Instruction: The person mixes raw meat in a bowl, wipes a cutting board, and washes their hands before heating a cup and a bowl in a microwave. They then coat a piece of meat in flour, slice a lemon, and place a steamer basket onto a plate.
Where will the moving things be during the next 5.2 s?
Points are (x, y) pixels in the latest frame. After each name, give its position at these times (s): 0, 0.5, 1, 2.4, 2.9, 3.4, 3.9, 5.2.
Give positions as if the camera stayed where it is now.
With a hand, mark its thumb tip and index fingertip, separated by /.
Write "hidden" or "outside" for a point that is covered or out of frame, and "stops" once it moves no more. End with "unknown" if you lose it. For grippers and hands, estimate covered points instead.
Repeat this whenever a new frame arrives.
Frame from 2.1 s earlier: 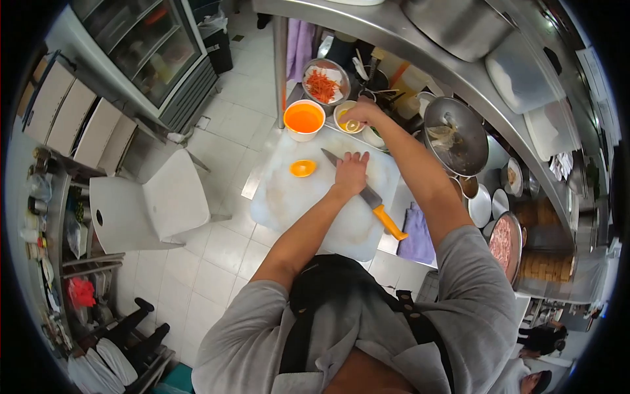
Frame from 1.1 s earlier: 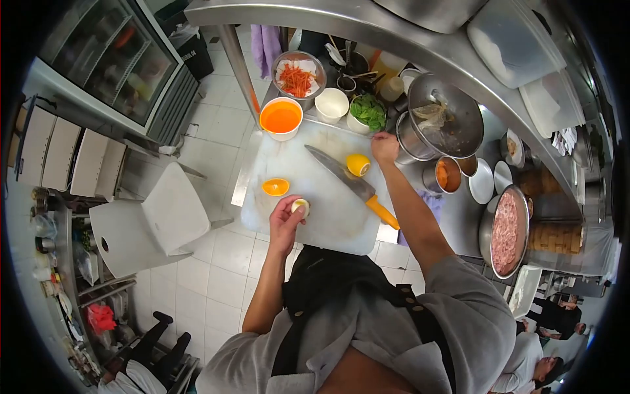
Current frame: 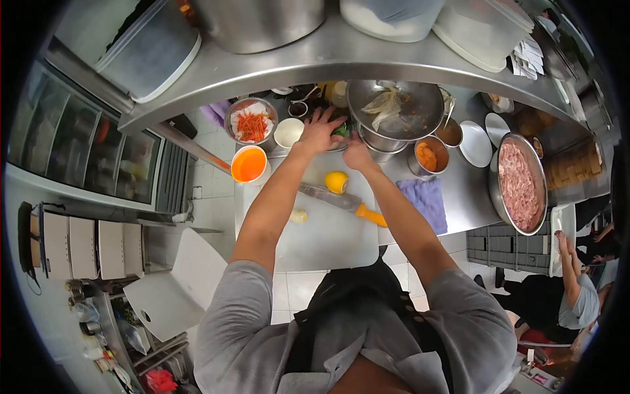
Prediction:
boiled egg half: (298, 217) (298, 217) (298, 217) (298, 217) (298, 217) (298, 217) (293, 225) (302, 203)
left hand: (341, 135)/(343, 113) (330, 131)/(334, 121) (328, 132)/(333, 109) (312, 135)/(306, 120) (259, 233)/(251, 224) (289, 240)/(281, 227) (278, 245)/(275, 243) (302, 208)/(294, 195)
right hand: (346, 145)/(346, 138) (340, 139)/(342, 129) (344, 148)/(347, 130) (358, 166)/(357, 159) (338, 183)/(337, 159) (320, 195)/(316, 177) (281, 220)/(277, 208) (372, 219)/(375, 208)

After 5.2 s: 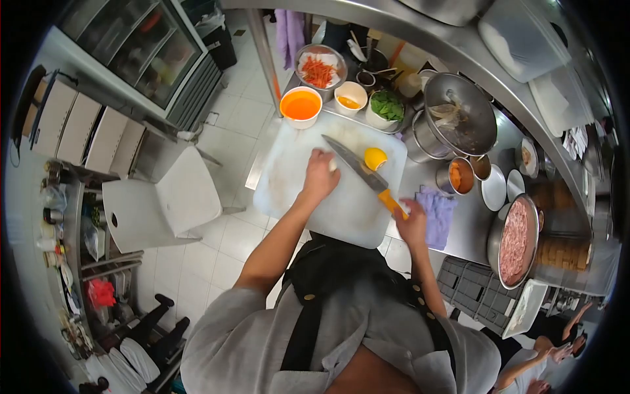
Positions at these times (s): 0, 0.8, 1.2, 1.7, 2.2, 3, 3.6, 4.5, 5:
lemon half: (375, 158) (378, 163) (345, 188) (349, 188) (347, 187) (347, 187) (348, 187) (326, 153) (326, 153)
boiled egg half: (333, 164) (361, 116) stops
yellow-handled knife: (370, 177) (381, 184) (384, 210) (385, 214) (373, 212) (361, 195) (375, 216) (396, 229) (387, 222)
left hand: (336, 167)/(333, 152) (368, 170)/(387, 153) (354, 197)/(348, 175) (356, 190)/(355, 180) (355, 191)/(352, 181) (355, 189)/(351, 179) (356, 189)/(353, 179) (358, 187)/(354, 172) (360, 188)/(357, 175)
right hand: (396, 206)/(402, 197) (397, 215)/(402, 200) (386, 233)/(392, 226) (390, 241)/(396, 231) (386, 244)/(394, 232) (375, 220)/(383, 214) (384, 239)/(388, 235) (406, 259)/(414, 253) (405, 253)/(414, 246)

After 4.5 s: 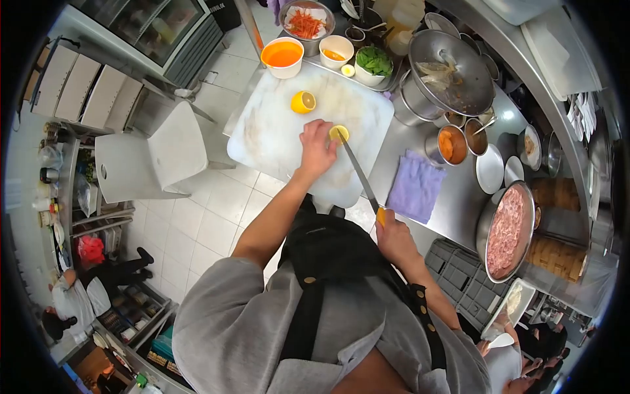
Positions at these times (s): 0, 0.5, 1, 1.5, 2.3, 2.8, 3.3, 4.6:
yellow-handled knife: (363, 180) (360, 174) (375, 180) (399, 156) (432, 228) (427, 195) (318, 149) (311, 152)
lemon slice: (340, 133) (342, 131) (342, 128) (371, 104) stops
purple cloth: (415, 186) (415, 186) (415, 186) (415, 186) (415, 186) (420, 216) (258, 95) (411, 183)
left hand: (332, 137)/(329, 121) (335, 140)/(333, 125) (337, 141)/(336, 126) (323, 116)/(326, 90) (406, 145)/(414, 134) (414, 214)/(418, 204) (252, 105)/(253, 89) (486, 157)/(480, 150)
right hand: (377, 222)/(388, 216) (377, 215)/(389, 209) (394, 219)/(404, 208) (412, 192)/(422, 185) (421, 267)/(422, 272) (413, 245)/(425, 241) (346, 180)/(349, 168) (529, 152)/(523, 146)

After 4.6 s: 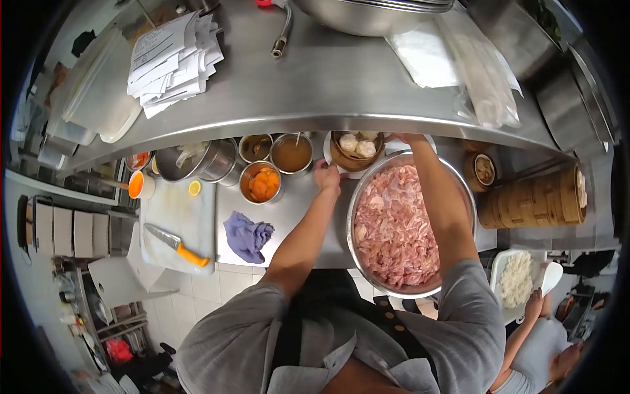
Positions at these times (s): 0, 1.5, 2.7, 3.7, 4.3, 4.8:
bamboo steamer basket of dumplings: (356, 148) (210, 321) outside hidden hidden hidden
white plate: (352, 160) (211, 346) outside hidden hidden hidden
left hand: (334, 158)/(327, 155) (189, 341)/(200, 327) outside outside (197, 389)/(195, 379) (240, 303)/(246, 299)
right hand: (384, 111)/(380, 109) (200, 322)/(201, 312) outside outside outside (311, 391)/(311, 389)

